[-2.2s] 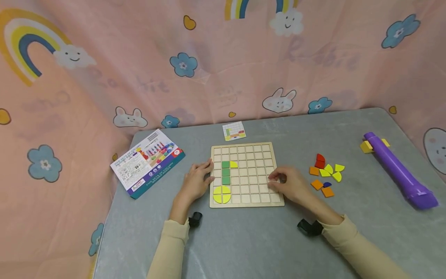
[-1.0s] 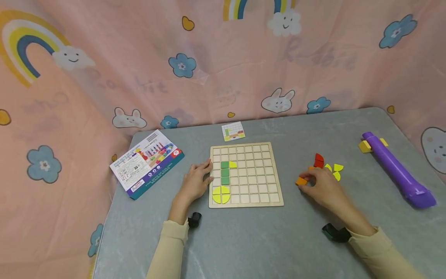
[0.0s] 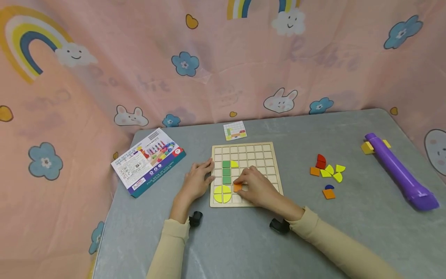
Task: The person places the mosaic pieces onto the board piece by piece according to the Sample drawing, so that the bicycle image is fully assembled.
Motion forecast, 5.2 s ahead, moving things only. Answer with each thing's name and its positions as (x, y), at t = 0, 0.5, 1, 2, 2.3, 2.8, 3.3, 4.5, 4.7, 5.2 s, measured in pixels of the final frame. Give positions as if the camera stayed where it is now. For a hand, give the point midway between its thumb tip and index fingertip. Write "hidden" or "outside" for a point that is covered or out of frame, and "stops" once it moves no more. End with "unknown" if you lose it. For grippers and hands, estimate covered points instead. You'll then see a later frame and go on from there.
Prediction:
orange square tile: (315, 171) (315, 171) (315, 171) (316, 170) (310, 170) (266, 177) (245, 188) stops
right hand: (242, 187) (242, 188) (270, 175) (318, 170) (312, 170) (271, 178) (250, 189) (313, 188) (327, 193) (325, 193)

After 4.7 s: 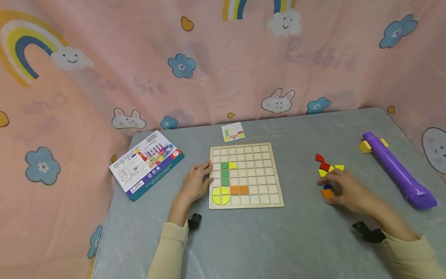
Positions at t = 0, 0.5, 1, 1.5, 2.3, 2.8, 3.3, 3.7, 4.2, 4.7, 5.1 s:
orange square tile: (328, 194) (321, 191) (273, 189) (253, 189) stops
blue semicircle tile: (328, 187) (328, 187) (328, 187) (328, 187) (328, 187) (328, 187) (319, 186) (276, 185) (247, 193) (245, 197) (244, 197)
right hand: (326, 193) (323, 193) (277, 191) (258, 189) (292, 187) (330, 186) (320, 186) (278, 187) (251, 196) stops

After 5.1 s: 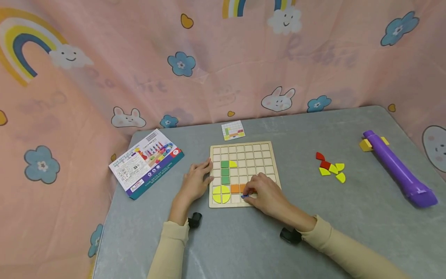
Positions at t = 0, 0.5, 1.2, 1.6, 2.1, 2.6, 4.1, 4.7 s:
yellow quarter-circle tile: (324, 171) (324, 171) (324, 171) (325, 172) (314, 173) (273, 179) (264, 187) (264, 187)
right hand: (250, 197) (259, 192) (320, 173) (328, 174) (320, 174) (279, 177) (305, 174) (336, 169)

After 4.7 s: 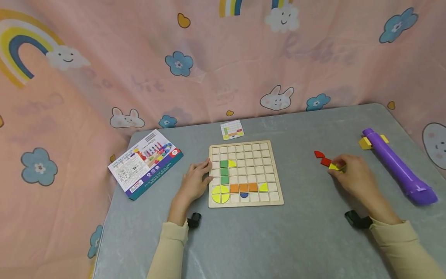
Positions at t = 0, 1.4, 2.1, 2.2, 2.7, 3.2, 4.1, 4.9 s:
yellow quarter-circle tile: (333, 167) (284, 177) (272, 187) stops
yellow quarter-circle tile: (341, 175) (341, 175) (341, 175) (341, 175) (341, 175) (341, 175) (324, 177) (274, 195)
right hand: (335, 168) (289, 176) (278, 186) (277, 186) (293, 175) (329, 171) (328, 174) (280, 193)

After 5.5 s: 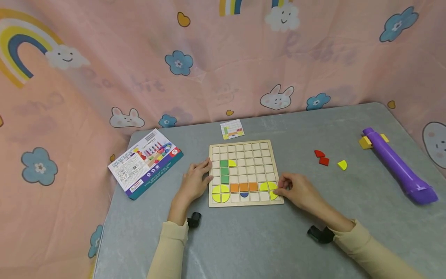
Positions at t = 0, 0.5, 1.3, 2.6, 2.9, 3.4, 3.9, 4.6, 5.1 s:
yellow quarter-circle tile: (342, 164) (343, 164) (343, 163) (266, 190) (263, 196) stops
right hand: (283, 190) (323, 168) (343, 163) (270, 190) (268, 194) (263, 193) (265, 193) (270, 190) (294, 171)

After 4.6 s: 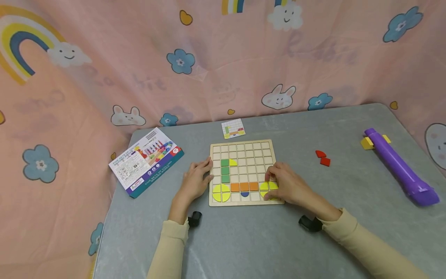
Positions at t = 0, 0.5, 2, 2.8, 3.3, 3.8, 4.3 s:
red square tile: (325, 161) (325, 161) (292, 168) (271, 176) stops
right hand: (271, 190) (295, 171) (297, 169) (276, 175) (294, 164) (321, 151) (326, 154)

